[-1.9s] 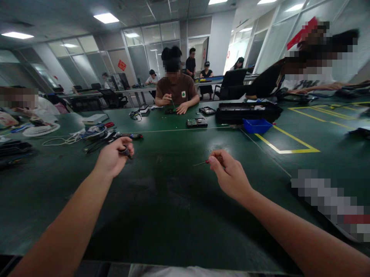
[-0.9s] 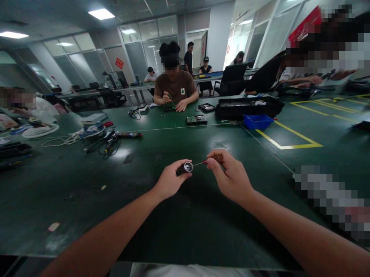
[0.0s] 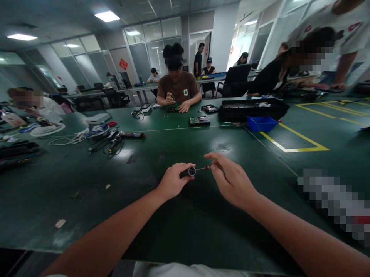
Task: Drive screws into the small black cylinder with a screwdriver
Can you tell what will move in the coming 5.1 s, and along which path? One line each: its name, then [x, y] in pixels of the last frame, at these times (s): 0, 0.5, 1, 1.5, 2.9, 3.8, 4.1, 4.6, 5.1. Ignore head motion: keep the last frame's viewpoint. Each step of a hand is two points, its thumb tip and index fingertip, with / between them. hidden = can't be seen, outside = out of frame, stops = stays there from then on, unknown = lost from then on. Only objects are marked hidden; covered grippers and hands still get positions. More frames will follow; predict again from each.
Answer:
red-handled screwdriver: [208, 168] [208, 167] [210, 167] [210, 167] [209, 167] [208, 166] [214, 161] [210, 161] [208, 164]
right hand: [211, 164]/[204, 157] [210, 162]/[204, 156] [212, 160]/[206, 154] [210, 160]/[206, 155] [210, 159]/[207, 160] [210, 160]/[207, 160] [216, 150]/[214, 157] [213, 155]/[211, 158] [211, 159]/[208, 159]

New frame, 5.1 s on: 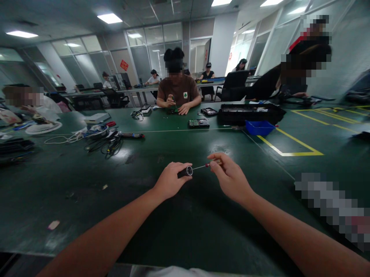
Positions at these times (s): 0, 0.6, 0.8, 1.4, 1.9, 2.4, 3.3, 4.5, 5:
small black cylinder with silver rim: [186, 172] [188, 175] [187, 175] [187, 175] [188, 174] [187, 173] [186, 171] [188, 174] [177, 163]
left hand: [190, 177]/[193, 165] [192, 180]/[196, 168] [192, 180]/[196, 168] [192, 179]/[195, 167] [192, 180]/[195, 168] [191, 179]/[194, 167] [190, 176]/[193, 164] [192, 179]/[194, 167] [186, 163]/[185, 164]
right hand: [211, 160]/[207, 160] [210, 160]/[206, 158] [212, 161]/[209, 151] [212, 159]/[207, 154] [212, 159]/[207, 158] [214, 160]/[210, 156] [218, 152]/[214, 157] [212, 161]/[210, 163] [213, 158]/[211, 161]

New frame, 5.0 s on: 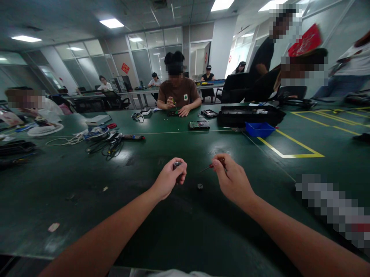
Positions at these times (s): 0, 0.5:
left hand: [186, 165]/[185, 166] [202, 190]/[202, 182]

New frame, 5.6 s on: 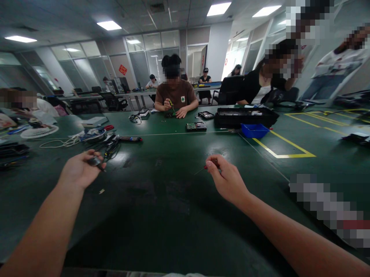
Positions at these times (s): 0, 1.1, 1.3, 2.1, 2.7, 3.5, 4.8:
right hand: [207, 162]/[205, 164] [206, 168]/[202, 166] [206, 168]/[203, 166] [204, 168]/[204, 168] [204, 170]/[201, 172] [206, 167]/[201, 161] [214, 155]/[209, 161]

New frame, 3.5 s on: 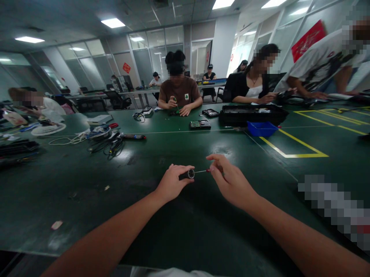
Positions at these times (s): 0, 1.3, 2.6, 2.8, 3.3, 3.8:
small black cylinder with silver rim: [188, 175] [188, 173] [189, 177] [189, 178] [188, 175] [184, 167]
red-handled screwdriver: [209, 171] [213, 163] [213, 166] [212, 167] [213, 167] [215, 163]
left hand: [193, 180]/[196, 169] [193, 179]/[195, 166] [193, 183]/[197, 170] [193, 184]/[197, 171] [193, 181]/[195, 169] [190, 172]/[192, 164]
right hand: [211, 166]/[205, 159] [219, 154]/[214, 160] [215, 157]/[213, 165] [214, 158]/[212, 165] [213, 161]/[212, 164] [217, 158]/[216, 161]

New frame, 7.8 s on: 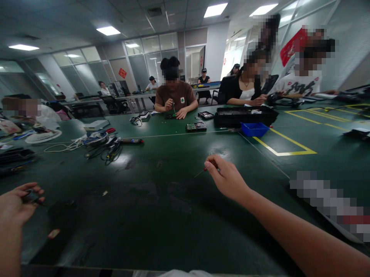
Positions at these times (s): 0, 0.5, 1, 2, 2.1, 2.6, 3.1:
small black cylinder with silver rim: hidden [36, 194] [84, 170] [185, 174] stops
right hand: [206, 163]/[205, 166] [206, 163]/[205, 167] [206, 163]/[206, 167] [208, 165]/[205, 165] [207, 166]/[205, 166] [204, 168]/[205, 167] [205, 163]/[213, 171]

